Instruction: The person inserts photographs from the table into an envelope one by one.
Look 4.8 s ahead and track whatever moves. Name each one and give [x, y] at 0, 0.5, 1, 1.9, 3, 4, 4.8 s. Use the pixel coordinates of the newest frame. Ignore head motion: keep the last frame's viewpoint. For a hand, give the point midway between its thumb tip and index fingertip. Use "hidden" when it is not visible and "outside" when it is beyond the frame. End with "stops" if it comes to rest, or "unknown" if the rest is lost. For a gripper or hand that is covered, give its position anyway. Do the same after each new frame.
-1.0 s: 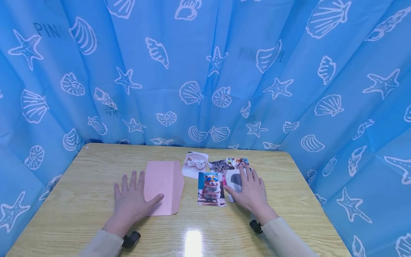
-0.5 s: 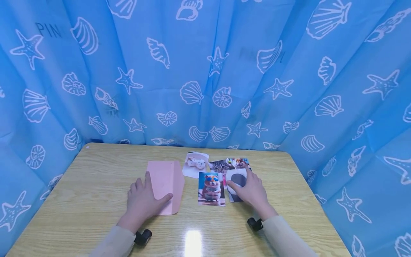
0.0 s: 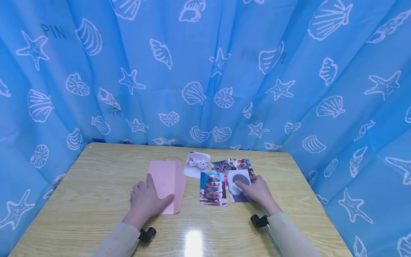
pink envelope: [166, 187] [166, 187] [164, 187] [165, 179] [176, 176] stops
gray and white photo: [239, 185] [239, 185] [240, 185] [241, 185] [218, 163] [208, 164] [193, 171]
left hand: [164, 185] [165, 186] [159, 189] [156, 188] [167, 182] [170, 182] [171, 183]
right hand: [249, 181] [249, 187] [249, 187] [255, 184] [233, 166] [222, 167] [204, 172]

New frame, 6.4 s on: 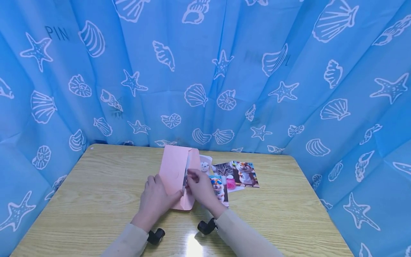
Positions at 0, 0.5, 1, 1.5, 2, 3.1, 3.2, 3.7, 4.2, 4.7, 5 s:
pink envelope: [178, 177] [174, 177] [171, 175] [171, 175] [169, 176] [170, 176] [170, 176] [171, 176] [171, 177] stops
photo of hamster in sunglasses: [218, 188] [218, 188] [218, 188] [218, 193] [215, 192] [220, 191] [220, 190] [219, 184] [216, 176] [215, 167] [218, 160]
left hand: [174, 185] [169, 186] [165, 183] [165, 183] [163, 183] [164, 184] [164, 184] [165, 184] stops
right hand: [191, 174] [196, 172] [222, 173] [224, 181] [224, 182] [230, 176] [230, 176] [233, 170] [234, 162] [237, 156] [241, 153]

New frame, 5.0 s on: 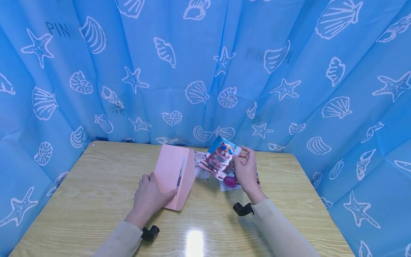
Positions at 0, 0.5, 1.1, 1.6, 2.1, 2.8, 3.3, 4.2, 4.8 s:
photo of hamster in sunglasses: [220, 158] [215, 156] [207, 161] [202, 166] [197, 173] [191, 179] [189, 179] [184, 175] hidden
right hand: [242, 151] [236, 152] [227, 154] [222, 158] [215, 162] [204, 165] [204, 166] [191, 168] [213, 168]

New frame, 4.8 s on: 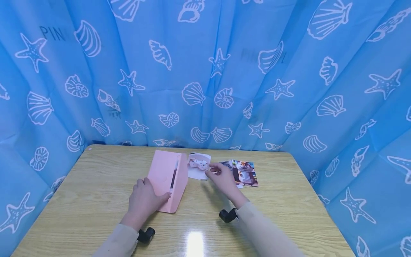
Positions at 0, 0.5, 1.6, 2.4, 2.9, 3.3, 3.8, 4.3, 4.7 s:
pink envelope: [168, 181] [170, 186] [170, 186] [170, 186] [170, 179] [173, 177] [176, 179] [177, 177] [179, 178]
photo of hamster with drinks: [245, 173] [245, 173] [245, 173] [245, 173] [243, 173] [243, 172] [236, 162] [230, 158] [227, 154]
left hand: [162, 189] [163, 193] [163, 194] [163, 195] [164, 188] [166, 185] [169, 187] [170, 185] [171, 184]
right hand: [211, 168] [252, 167] [253, 175] [253, 176] [256, 174] [256, 172] [248, 167] [243, 164] [240, 159]

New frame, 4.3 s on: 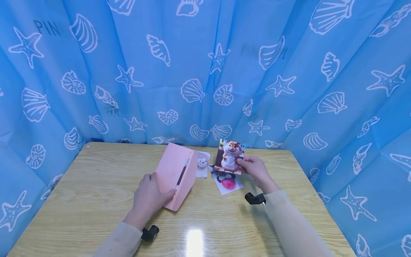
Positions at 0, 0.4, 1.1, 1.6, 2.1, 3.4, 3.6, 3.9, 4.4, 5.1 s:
photo of hamster with drinks: [229, 156] [227, 152] [213, 150] [203, 154] [198, 163] [189, 169] [187, 170] [186, 171] [187, 170] [183, 172]
right hand: [242, 162] [240, 157] [226, 157] [216, 160] [210, 168] [199, 169] [198, 171] [195, 172] [192, 172] [189, 172]

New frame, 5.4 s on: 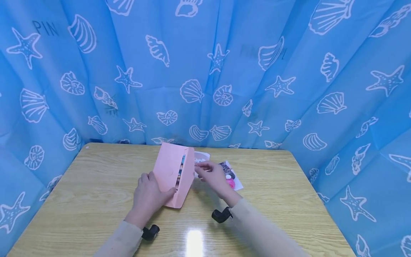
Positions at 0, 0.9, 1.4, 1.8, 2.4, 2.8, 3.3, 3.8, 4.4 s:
right hand: [200, 166] [227, 165] [233, 168] [235, 171] [235, 175] stops

